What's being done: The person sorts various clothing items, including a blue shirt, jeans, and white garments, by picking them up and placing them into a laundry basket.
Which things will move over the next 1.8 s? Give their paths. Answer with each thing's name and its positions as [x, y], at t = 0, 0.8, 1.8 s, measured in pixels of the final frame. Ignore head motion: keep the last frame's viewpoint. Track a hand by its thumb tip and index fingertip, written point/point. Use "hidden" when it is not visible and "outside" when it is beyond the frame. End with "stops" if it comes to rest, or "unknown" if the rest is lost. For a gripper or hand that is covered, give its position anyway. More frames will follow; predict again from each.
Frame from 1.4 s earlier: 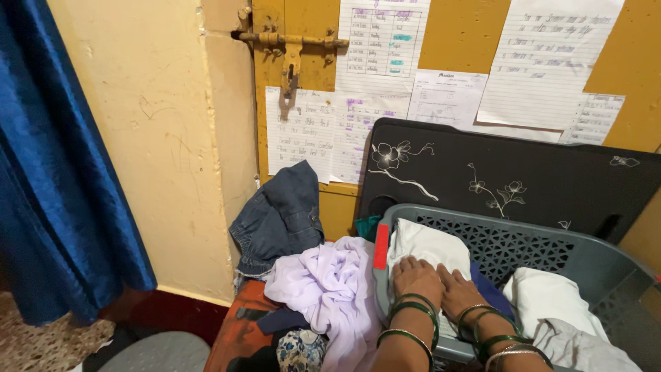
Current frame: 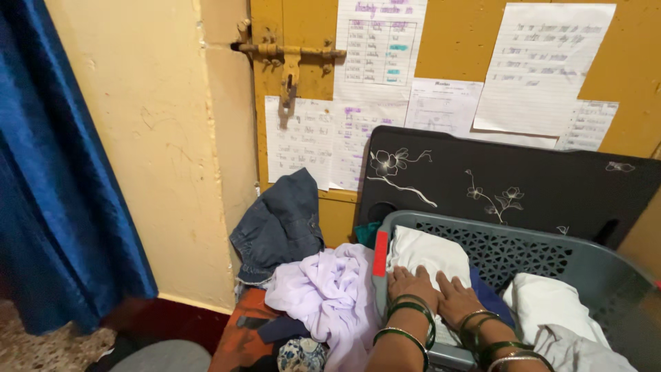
left hand: [435, 295]/[416, 268] [418, 286]/[407, 248] [418, 285]/[407, 256]
right hand: [438, 308]/[432, 293] [426, 281]/[428, 264] [428, 280]/[427, 262]

